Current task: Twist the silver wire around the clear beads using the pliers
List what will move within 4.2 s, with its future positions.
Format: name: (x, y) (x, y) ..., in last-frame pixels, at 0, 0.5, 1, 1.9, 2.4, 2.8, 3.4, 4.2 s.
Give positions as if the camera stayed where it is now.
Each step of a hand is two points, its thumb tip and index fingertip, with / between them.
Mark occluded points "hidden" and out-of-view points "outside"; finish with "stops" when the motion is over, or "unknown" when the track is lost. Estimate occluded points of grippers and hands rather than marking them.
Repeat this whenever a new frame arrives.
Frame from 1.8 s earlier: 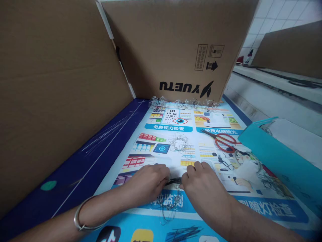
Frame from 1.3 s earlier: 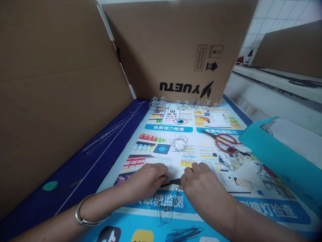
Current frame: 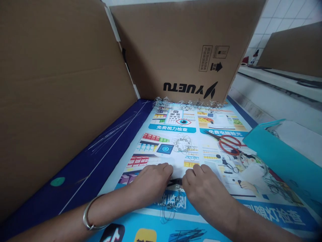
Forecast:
yellow-handled needle-nose pliers: (180, 182) (181, 181) (180, 183) (187, 181) (197, 171) (188, 174) stops
silver wire ornament with clear beads: (170, 200) (171, 201) (171, 202) (172, 200) (177, 193) stops
left hand: (166, 176)/(168, 178) (165, 179)/(169, 179) (166, 177)/(168, 177) (171, 175)/(172, 178) (170, 172)/(172, 175) (170, 172)/(172, 175) (170, 173)/(173, 176) (174, 174)/(179, 176)
right hand: (193, 184)/(190, 185) (191, 185)/(191, 185) (192, 189)/(190, 188) (191, 185)/(196, 186) (186, 174)/(195, 176) (182, 180)/(186, 178) (183, 179)/(183, 175) (185, 180)/(185, 177)

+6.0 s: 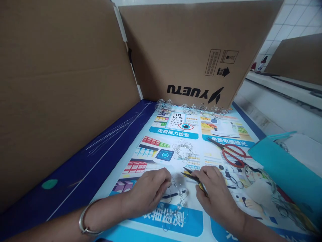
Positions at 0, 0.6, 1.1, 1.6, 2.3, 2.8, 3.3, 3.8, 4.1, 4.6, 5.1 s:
yellow-handled needle-nose pliers: (198, 181) (207, 180) (199, 189) (191, 191) (190, 193) (197, 194) (192, 196) stops
silver wire ornament with clear beads: (175, 206) (174, 207) (174, 205) (173, 210) (174, 212) (175, 212) (176, 211) stops
left hand: (167, 183)/(169, 186) (167, 183)/(167, 187) (167, 183)/(169, 186) (169, 185)/(168, 190) (167, 188)/(170, 191) (169, 187)/(173, 189) (167, 190)/(172, 194) (165, 194)/(171, 196) (164, 195)/(171, 198) (166, 197)/(171, 199) (166, 198)/(171, 199)
right hand: (202, 186)/(193, 175) (209, 182)/(204, 174) (204, 192)/(195, 185) (198, 195)/(191, 189) (197, 196)/(190, 189) (201, 196)/(195, 194) (200, 203)/(192, 190) (203, 203)/(193, 192) (202, 202)/(193, 190) (201, 204)/(195, 196) (200, 203)/(192, 195)

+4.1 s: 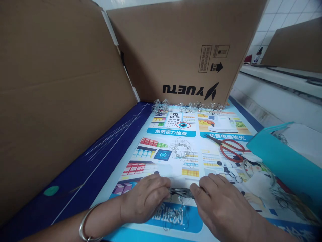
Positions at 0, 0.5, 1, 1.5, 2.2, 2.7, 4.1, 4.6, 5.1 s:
yellow-handled needle-nose pliers: (189, 193) (189, 194) (188, 193) (189, 184) (198, 186) (197, 188) (196, 185) (198, 183) (210, 176)
silver wire ornament with clear beads: (175, 209) (175, 210) (175, 210) (175, 200) (167, 183) (164, 184) (164, 183) (165, 183) (165, 186)
left hand: (162, 194)/(168, 196) (164, 195)/(169, 197) (163, 197)/(168, 198) (165, 185)/(169, 185) (163, 164)/(164, 169) (166, 168)/(162, 175) (158, 179)/(153, 177) (155, 181)/(155, 177) (158, 184)/(157, 180)
right hand: (199, 198)/(190, 187) (198, 200)/(192, 193) (197, 200)/(189, 192) (196, 189)/(189, 182) (200, 189)/(192, 181) (199, 190)/(192, 181) (199, 188)/(193, 179) (197, 188)/(195, 175) (175, 184)/(168, 178)

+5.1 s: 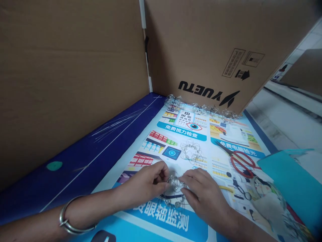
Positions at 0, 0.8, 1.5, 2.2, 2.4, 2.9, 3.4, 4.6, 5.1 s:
silver wire ornament with clear beads: (174, 188) (174, 189) (174, 192) (176, 195) (176, 195) (175, 191) (176, 191) (174, 191) (176, 190)
left hand: (168, 185)/(167, 181) (165, 183)/(166, 178) (158, 189)/(165, 196) (167, 207)/(170, 209) (166, 210)/(168, 213) (156, 204)/(171, 206) (159, 203)/(170, 196) (161, 191)/(168, 189) (163, 192)/(169, 189)
right hand: (184, 188)/(178, 180) (187, 187)/(181, 181) (186, 189)/(180, 182) (186, 190)/(179, 183) (186, 190)/(179, 183) (186, 190)/(179, 184) (185, 190)/(180, 182) (181, 187)/(182, 188) (186, 180)/(182, 184)

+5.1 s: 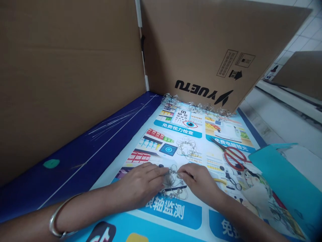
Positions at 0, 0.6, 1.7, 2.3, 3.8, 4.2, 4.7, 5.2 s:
yellow-handled needle-nose pliers: (216, 180) (216, 180) (216, 180) (214, 185) (226, 182) stops
silver wire ornament with clear beads: (173, 183) (174, 182) (163, 180) (147, 150) (147, 151) (120, 125) (100, 116) (170, 182)
left hand: (160, 185)/(166, 182) (166, 182)/(169, 178) (167, 164)/(166, 171) (153, 136)/(153, 136) (151, 136)/(151, 134) (121, 108)/(123, 108) (89, 90)/(93, 91) (171, 166)/(171, 170)
right hand: (182, 174)/(178, 177) (181, 172)/(178, 174) (210, 189)/(207, 173) (221, 196)/(213, 179) (226, 191)/(225, 178) (214, 183)/(208, 171) (194, 191)/(190, 176) (198, 208)/(190, 205)

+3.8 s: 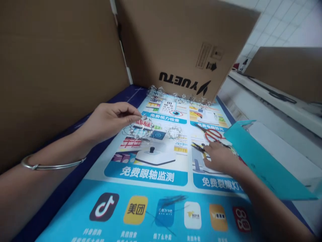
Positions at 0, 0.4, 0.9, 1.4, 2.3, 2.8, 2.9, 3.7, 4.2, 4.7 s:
silver wire ornament with clear beads: (138, 130) (111, 108) (93, 97) (160, 153) (170, 157) (169, 159) stops
left hand: (140, 117)/(140, 117) (109, 92)/(111, 93) (82, 74)/(84, 75) (160, 142)/(160, 145) (170, 147)/(170, 154) (172, 149)/(173, 154) (171, 150)/(172, 155) (164, 170)/(163, 171) (160, 173)/(164, 174) (158, 173)/(157, 174)
right hand: (205, 158)/(206, 150) (196, 153)/(192, 146) (182, 162)/(177, 152) (183, 169)/(178, 170) (178, 152)/(176, 150) (177, 153)/(179, 156) (177, 154)/(180, 157) (177, 155)/(180, 158) stops

